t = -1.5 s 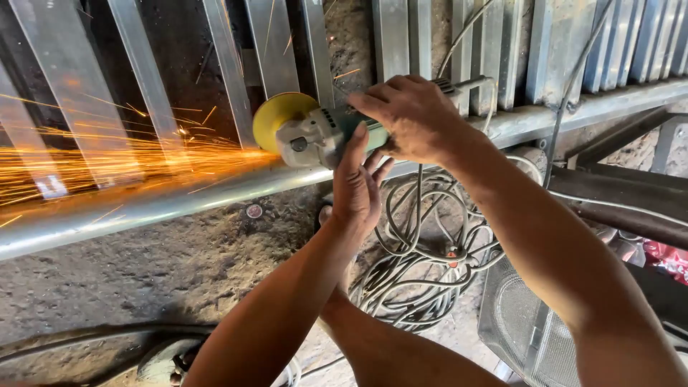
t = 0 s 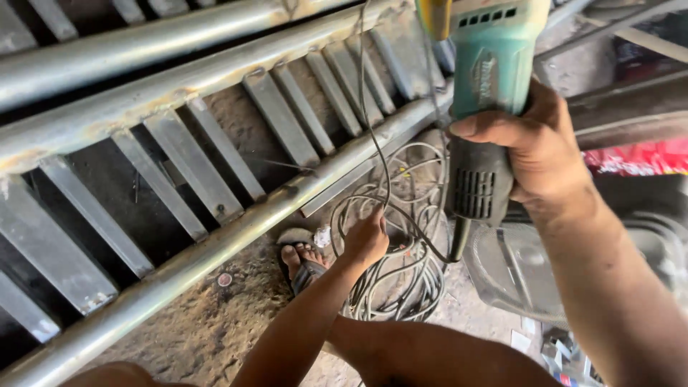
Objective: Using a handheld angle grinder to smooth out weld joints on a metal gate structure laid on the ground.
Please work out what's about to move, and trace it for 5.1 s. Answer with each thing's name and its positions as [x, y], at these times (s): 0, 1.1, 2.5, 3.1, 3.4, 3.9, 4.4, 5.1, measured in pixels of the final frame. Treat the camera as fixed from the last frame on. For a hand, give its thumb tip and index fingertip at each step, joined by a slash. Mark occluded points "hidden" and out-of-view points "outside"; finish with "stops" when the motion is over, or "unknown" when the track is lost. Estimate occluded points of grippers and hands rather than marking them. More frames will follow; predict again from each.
angle grinder with yellow disc: [489, 91] [526, 62] [299, 148] [288, 162] [288, 165] [288, 160] [292, 163] [293, 167]
left hand: [381, 224]/[385, 214] [258, 174]/[265, 181] [325, 124]/[314, 133] [295, 146]/[294, 144] [294, 146]/[285, 148] [298, 141]/[289, 142] [303, 146]/[287, 143] [304, 151]/[304, 147]
right hand: [459, 129]/[471, 89] [535, 38]/[513, 37] [338, 159]/[310, 128] [327, 161]/[292, 139] [326, 159]/[291, 140] [325, 154]/[288, 134] [323, 159]/[289, 138] [327, 168]/[291, 142]

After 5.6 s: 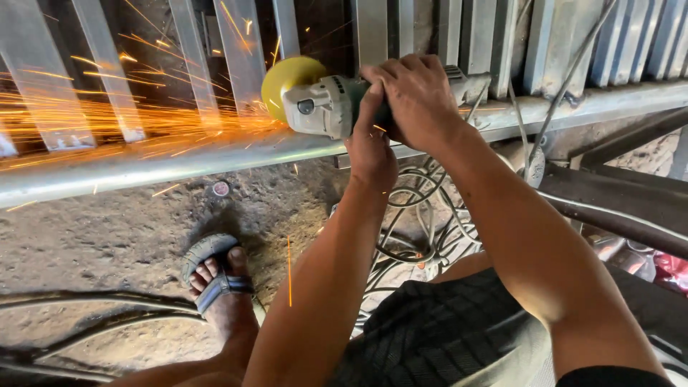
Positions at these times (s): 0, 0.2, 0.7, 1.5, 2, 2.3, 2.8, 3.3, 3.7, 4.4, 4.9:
angle grinder with yellow disc: [350, 103] [359, 103] [351, 95] [339, 101] [356, 102] [343, 103] [376, 96] [365, 94] [355, 101] [349, 102] [399, 85]
left hand: [379, 89]/[369, 71] [389, 89]/[383, 78] [377, 81]/[376, 79] [362, 85]/[363, 79] [383, 86]/[368, 76] [371, 86]/[373, 80] [405, 84]/[408, 78] [400, 71]/[400, 77] [390, 74]/[398, 87] [377, 78]/[389, 92] [439, 66]/[433, 70]
right hand: [390, 96]/[366, 73] [393, 117]/[375, 72] [394, 112]/[370, 64] [382, 110]/[352, 68] [387, 112]/[371, 69] [376, 113]/[356, 72] [399, 109]/[390, 65] [395, 99]/[392, 76] [382, 89]/[376, 81] [382, 108]/[369, 81] [421, 115]/[422, 67]

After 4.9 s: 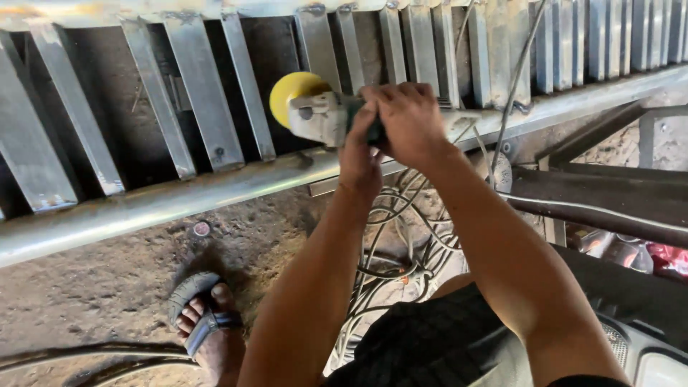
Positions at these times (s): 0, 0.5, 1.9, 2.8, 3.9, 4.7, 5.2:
angle grinder with yellow disc: [349, 116] [393, 121] [367, 122] [400, 112] [390, 123] [375, 127] [373, 127]
left hand: [373, 96]/[376, 99] [429, 98]/[409, 110] [396, 110]/[393, 109] [435, 102]/[430, 95] [424, 114]/[412, 105] [408, 112]/[393, 101] [405, 111]/[393, 100]
right hand: [379, 140]/[370, 98] [421, 143]/[405, 97] unknown

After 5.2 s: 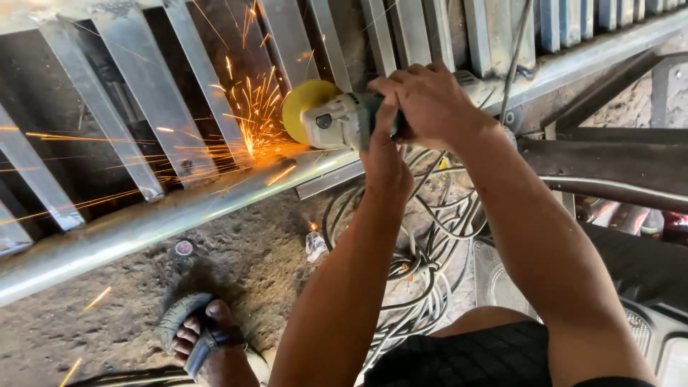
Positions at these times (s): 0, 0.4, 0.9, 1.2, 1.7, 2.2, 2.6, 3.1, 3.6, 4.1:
angle grinder with yellow disc: [360, 116] [376, 117] [364, 119] [368, 114] [371, 117] [406, 109] [386, 116] [377, 114] [379, 114] [372, 116]
left hand: [395, 98]/[380, 82] [412, 104]/[395, 88] [405, 104]/[385, 85] [408, 100]/[382, 81] [412, 103]/[400, 88] [450, 100]/[444, 91] [431, 111]/[408, 94] [418, 101]/[397, 86] [419, 101]/[396, 83] [411, 105]/[389, 91]
right hand: [392, 141]/[370, 85] [396, 135]/[389, 87] [389, 138]/[375, 89] [396, 132]/[381, 83] [396, 137]/[382, 82] [422, 123]/[430, 84] [410, 140]/[397, 82] [407, 138]/[385, 83] [404, 137]/[387, 83] [400, 136]/[384, 87]

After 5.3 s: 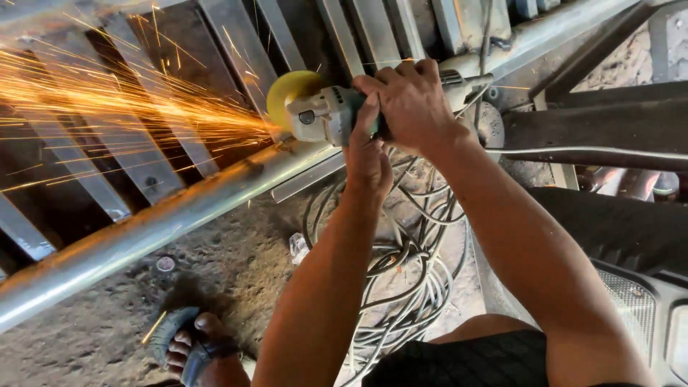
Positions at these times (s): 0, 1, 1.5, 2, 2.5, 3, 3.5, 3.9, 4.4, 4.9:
angle grinder with yellow disc: [346, 113] [352, 105] [337, 114] [329, 113] [328, 108] [319, 110] [315, 109] [333, 112] [340, 103] [330, 115]
left hand: [378, 98]/[365, 82] [382, 94]/[382, 77] [366, 99]/[349, 80] [355, 96]/[361, 82] [351, 88]/[350, 75] [339, 88]/[343, 75] [332, 85]/[336, 76] [358, 92]/[343, 78] [374, 90]/[372, 75] [360, 99]/[353, 85]
right hand: [374, 118]/[358, 81] [382, 129]/[364, 78] [373, 123]/[347, 81] [366, 104]/[339, 80] [359, 119]/[335, 74] [355, 117]/[326, 79] [347, 114]/[318, 77] [366, 127]/[339, 78] [380, 127]/[352, 71] [366, 124]/[337, 81]

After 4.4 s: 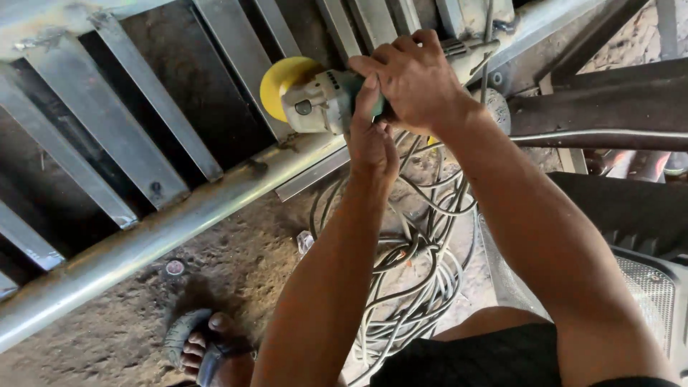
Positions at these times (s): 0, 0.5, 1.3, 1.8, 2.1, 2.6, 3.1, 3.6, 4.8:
angle grinder with yellow disc: [344, 95] [334, 108] [337, 100] [332, 105] [329, 102] [335, 93] [338, 106] [325, 111] [316, 50]
left hand: [379, 79]/[376, 64] [364, 89]/[356, 76] [363, 76]/[363, 63] [355, 77]/[359, 63] [349, 75]/[356, 64] [375, 82]/[357, 63] [370, 86]/[358, 73] [359, 92]/[351, 79] [386, 22]/[349, 56]
right hand: [385, 118]/[354, 61] [371, 116]/[340, 72] [376, 112]/[339, 61] [369, 106]/[338, 63] [360, 100]/[330, 67] [374, 108]/[348, 60] [375, 116]/[344, 69] [358, 124]/[331, 77] [322, 148]/[349, 75]

